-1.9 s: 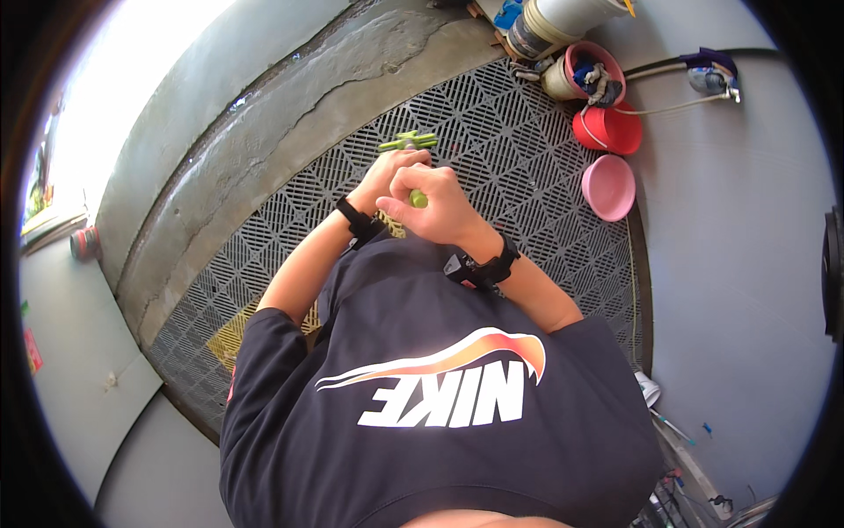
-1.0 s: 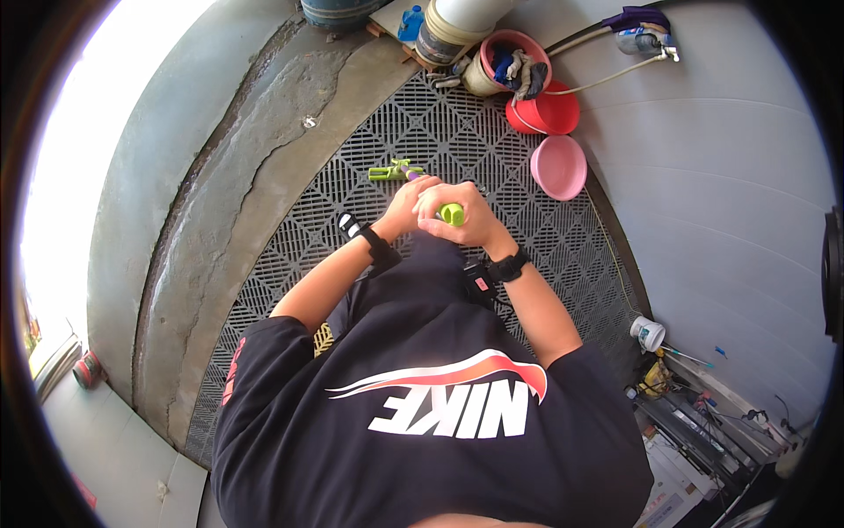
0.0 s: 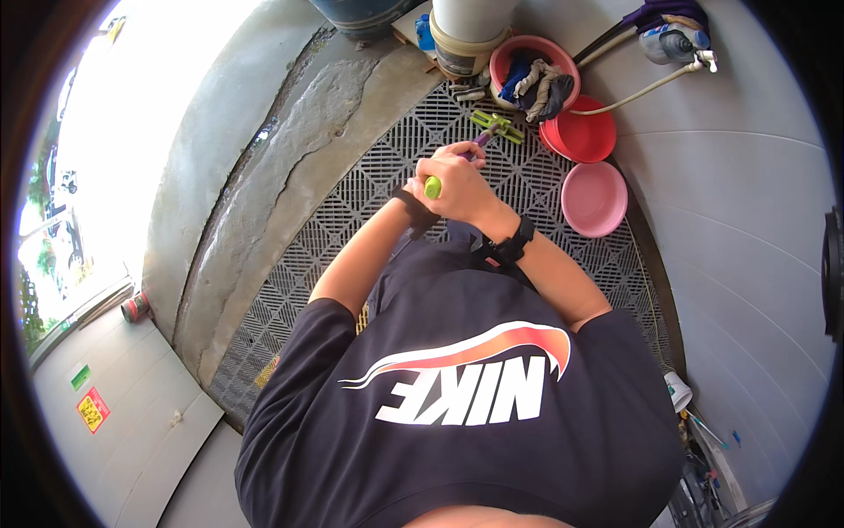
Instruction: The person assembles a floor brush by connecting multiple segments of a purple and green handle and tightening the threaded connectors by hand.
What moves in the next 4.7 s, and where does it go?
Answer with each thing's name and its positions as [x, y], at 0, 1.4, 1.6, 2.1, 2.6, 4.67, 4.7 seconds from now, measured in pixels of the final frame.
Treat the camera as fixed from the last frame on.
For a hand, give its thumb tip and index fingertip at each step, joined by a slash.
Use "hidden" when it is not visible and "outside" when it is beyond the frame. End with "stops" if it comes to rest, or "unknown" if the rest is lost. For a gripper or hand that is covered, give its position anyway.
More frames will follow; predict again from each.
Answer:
purple and green long-handled floor brush: [476, 145] [292, 289] [300, 282] [377, 216] [399, 205] [286, 311] [282, 314]
left hand: [480, 162]/[478, 155] [307, 287]/[305, 280] [325, 276]/[322, 268] [389, 238]/[385, 229] [397, 238]/[393, 228] [291, 328]/[288, 321] [288, 330]/[285, 324]
right hand: [417, 182]/[424, 172] [267, 332]/[269, 318] [278, 320]/[282, 310] [324, 276]/[336, 258] [339, 269]/[357, 245] [268, 352]/[273, 340] [266, 355]/[271, 343]

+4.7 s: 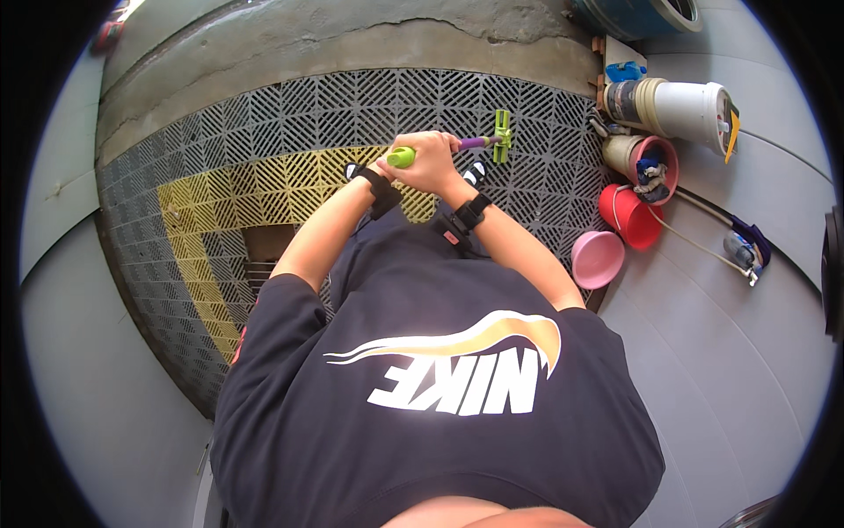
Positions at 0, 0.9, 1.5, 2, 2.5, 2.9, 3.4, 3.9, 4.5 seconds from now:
purple and green long-handled floor brush: [464, 144] [301, 153] [388, 163] [272, 170] [178, 199] [202, 206] [243, 223] [174, 237] [165, 197]
left hand: [427, 162]/[426, 152] [317, 162]/[316, 158] [363, 179]/[363, 171] [272, 178]/[274, 168] [195, 200]/[197, 188] [223, 202]/[226, 190] [260, 215]/[263, 199] [199, 224]/[196, 213] [191, 182]/[189, 172]
right hand: [375, 166]/[395, 157] [260, 179]/[274, 174] [294, 210]/[313, 188] [202, 216]/[219, 192] [150, 247]/[154, 230] [176, 241]/[179, 230] [208, 246]/[212, 235] [150, 266]/[152, 260] [153, 199]/[152, 191]

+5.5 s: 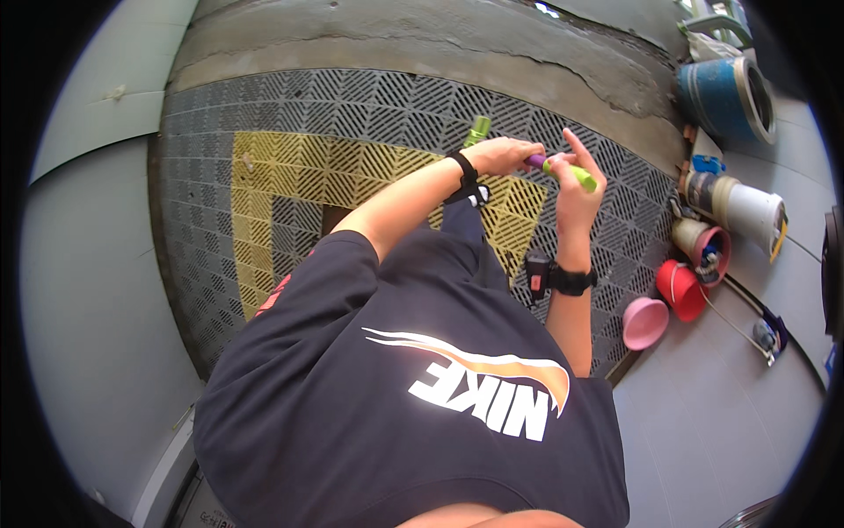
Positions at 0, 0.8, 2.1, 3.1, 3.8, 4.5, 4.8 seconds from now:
purple and green long-handled floor brush: [530, 158] [430, 144] [274, 125] [300, 131] [185, 128] [195, 136] [208, 132]
left hand: [524, 164]/[536, 155] [437, 151]/[435, 143] [305, 123]/[306, 117] [325, 125]/[330, 112] [211, 122]/[207, 117] [221, 126]/[222, 120] [241, 124]/[240, 118]
right hand: [550, 160]/[560, 130] [395, 146]/[394, 140] [280, 127]/[277, 124] [246, 127]/[256, 124] [155, 130]/[163, 131] [189, 137]/[191, 137] [204, 131]/[207, 132]

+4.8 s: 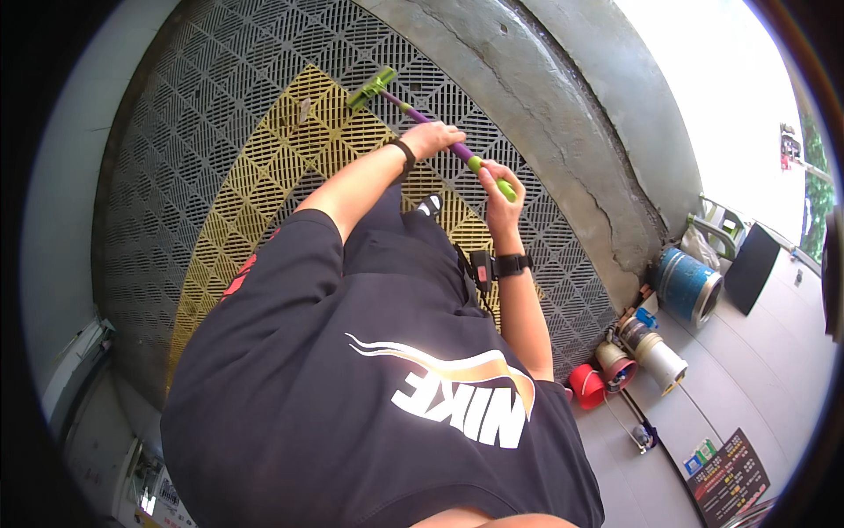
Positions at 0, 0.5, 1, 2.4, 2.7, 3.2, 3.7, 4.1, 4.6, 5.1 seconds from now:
purple and green long-handled floor brush: [427, 127] [510, 184] [396, 78] [291, 25] [318, 26] outside outside outside outside outside
left hand: [452, 145]/[461, 141] [502, 184]/[508, 176] [403, 93]/[410, 86] [322, 40]/[332, 33] [340, 39]/[344, 34] [307, 19]/[318, 10] outside outside [286, 3]/outside outside
right hand: [487, 171]/[489, 175] [538, 197]/[538, 204] [362, 38]/[370, 50] [305, 25]/[309, 28] [301, 6]/[317, 9] outside outside outside outside outside

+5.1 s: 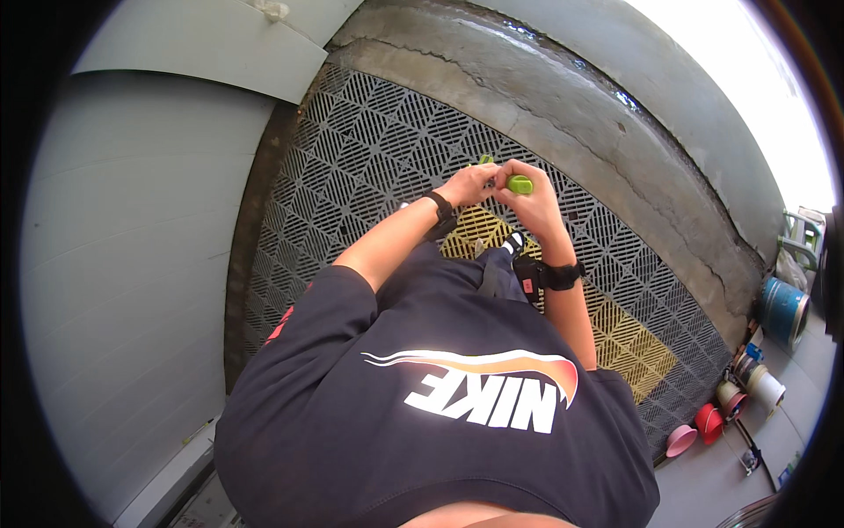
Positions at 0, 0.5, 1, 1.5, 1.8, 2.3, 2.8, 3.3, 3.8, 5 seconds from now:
purple and green long-handled floor brush: [498, 178] [355, 132] [324, 112] [381, 140] [408, 139] [325, 111] [246, 92] [234, 91] [246, 82] [301, 120]
left hand: [499, 186]/[503, 173] [372, 144]/[376, 134] [344, 122]/[347, 116] [396, 149]/[402, 141] [421, 151]/[425, 143] [346, 123]/[348, 121] [271, 96]/[271, 85] [260, 90]/[260, 82] [264, 100]/[265, 95] [340, 105]/[340, 99]
right hand: [496, 188]/[501, 184] [317, 142]/[317, 131] [315, 123]/[321, 117] [388, 158]/[389, 153] [399, 147]/[400, 141] [276, 105]/[288, 107] [223, 92]/[225, 89] [216, 78]/[218, 70] [239, 93]/[242, 91] [301, 101]/[304, 96]

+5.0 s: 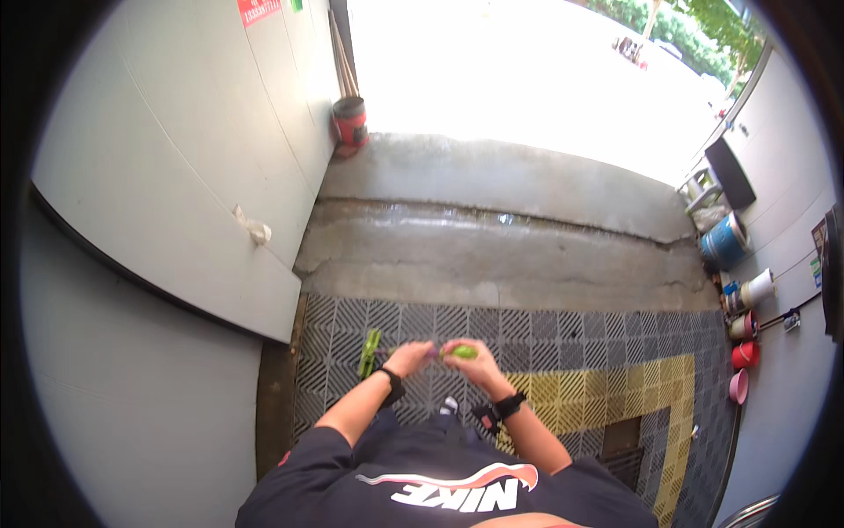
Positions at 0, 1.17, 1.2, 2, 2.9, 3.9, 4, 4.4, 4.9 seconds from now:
purple and green long-handled floor brush: [421, 352] [270, 329] [270, 329] [420, 354] [311, 394] [279, 409] [286, 409] [367, 415] [385, 419]
left hand: [438, 329]/[435, 324] [297, 332]/[294, 324] [297, 333]/[295, 324] [449, 352]/[449, 347] [337, 387]/[336, 382] [309, 402]/[311, 397] [318, 402]/[320, 397] [407, 411]/[406, 403] [409, 407]/[407, 403]
right hand: [448, 330]/[449, 324] [266, 315]/[270, 318] [266, 317]/[271, 320] [448, 347]/[457, 350] [303, 403]/[314, 406] [296, 418]/[301, 420] [306, 419]/[311, 421] [408, 426]/[412, 427] [383, 416]/[390, 421]

